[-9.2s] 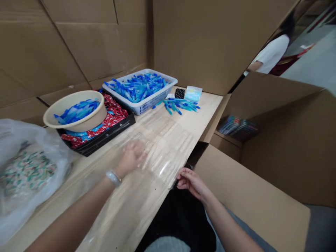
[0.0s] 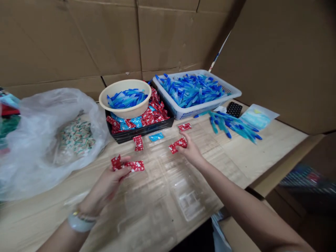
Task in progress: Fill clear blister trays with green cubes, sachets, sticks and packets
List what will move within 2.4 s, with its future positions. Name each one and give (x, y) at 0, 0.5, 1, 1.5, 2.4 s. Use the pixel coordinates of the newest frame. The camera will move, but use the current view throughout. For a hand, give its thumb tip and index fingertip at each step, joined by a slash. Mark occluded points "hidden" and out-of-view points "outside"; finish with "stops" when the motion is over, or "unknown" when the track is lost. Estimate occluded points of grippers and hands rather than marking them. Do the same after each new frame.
red sachet: (138, 143) (138, 143) (138, 143) (138, 143) (122, 153)
red sachet: (177, 145) (169, 156) stops
red sachet: (134, 166) (147, 171) (137, 178) stops
red sachet: (117, 163) (103, 176) (123, 151) (103, 173) (77, 200)
left hand: (132, 164)/(129, 156) (114, 176)/(118, 167) (123, 158)/(123, 144) (60, 174)/(68, 160) (81, 225)/(80, 207)
right hand: (176, 144)/(178, 132) (145, 170)/(149, 172) (136, 150)/(133, 145) (110, 170)/(110, 167) (110, 171)/(115, 163)

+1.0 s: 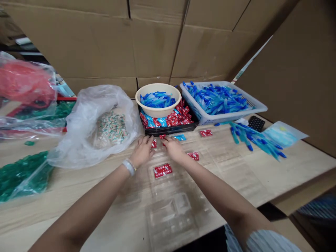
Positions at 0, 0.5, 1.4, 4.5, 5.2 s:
cream plastic basin: (158, 100) (158, 100) (158, 100) (209, 76) (157, 93)
red sachet: (164, 139) (164, 139) (149, 146) (150, 143) (150, 143)
red sachet: (153, 144) (142, 159) (115, 178) hidden hidden
left hand: (154, 150)/(154, 138) (115, 152)/(119, 142) (116, 200)/(120, 183) unknown
right hand: (164, 145)/(161, 140) (148, 157)/(147, 154) (142, 159)/(145, 153) (223, 93)/(224, 89) (171, 92)/(170, 94)

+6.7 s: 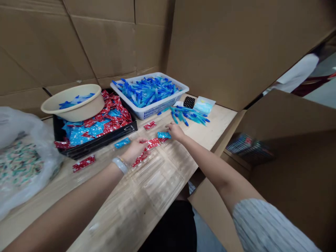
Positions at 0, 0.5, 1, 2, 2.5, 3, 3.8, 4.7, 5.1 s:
blue sachet: (164, 135) (169, 136) (163, 139) (105, 230) (114, 224) stops
red sachet: (153, 143) (182, 149) (180, 155) stops
red sachet: (140, 159) (158, 153) (147, 173) (155, 184) stops
left hand: (150, 143)/(150, 141) (166, 151)/(167, 148) (156, 178)/(154, 163) outside outside/(47, 238) (76, 218)/(81, 193) (101, 160)/(105, 146) (183, 116)/(180, 110) (158, 117)/(158, 118)
right hand: (169, 129)/(166, 129) (186, 146)/(185, 143) (164, 142)/(162, 135) (107, 235)/(104, 231) (96, 127)/(98, 117) (152, 121)/(155, 119) (160, 123)/(162, 119) (193, 119)/(194, 118) (187, 121)/(185, 120)

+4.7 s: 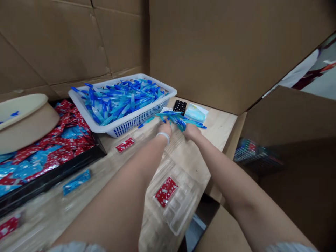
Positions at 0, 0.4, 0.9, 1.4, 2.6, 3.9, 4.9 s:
left hand: (169, 129)/(167, 121) (120, 146)/(122, 146) (62, 200)/(64, 207) outside unknown
right hand: (184, 132)/(185, 130) (172, 141)/(170, 139) (106, 175)/(102, 175) (73, 204)/(71, 203) outside (164, 203)/(165, 178) (163, 124)/(163, 123)

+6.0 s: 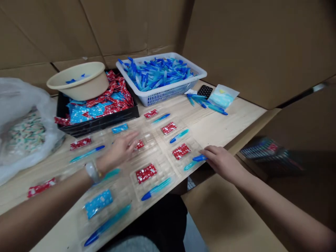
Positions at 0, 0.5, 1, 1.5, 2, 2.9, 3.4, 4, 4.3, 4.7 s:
left hand: (139, 141)/(141, 132) (133, 184)/(132, 157) (139, 229)/(147, 189) (67, 177)/(63, 160) outside (20, 137)/(25, 133) (18, 137)/(24, 135) (13, 135)/(23, 134) (13, 137)/(24, 135) (11, 138)/(23, 134)
right hand: (201, 157)/(194, 154) (149, 160)/(144, 144) (172, 140)/(176, 131) (142, 129)/(145, 126) (46, 128)/(58, 131) (36, 134)/(35, 133) (38, 131)/(34, 131) (32, 128)/(29, 129) (28, 130)/(25, 131) (29, 130)/(30, 131)

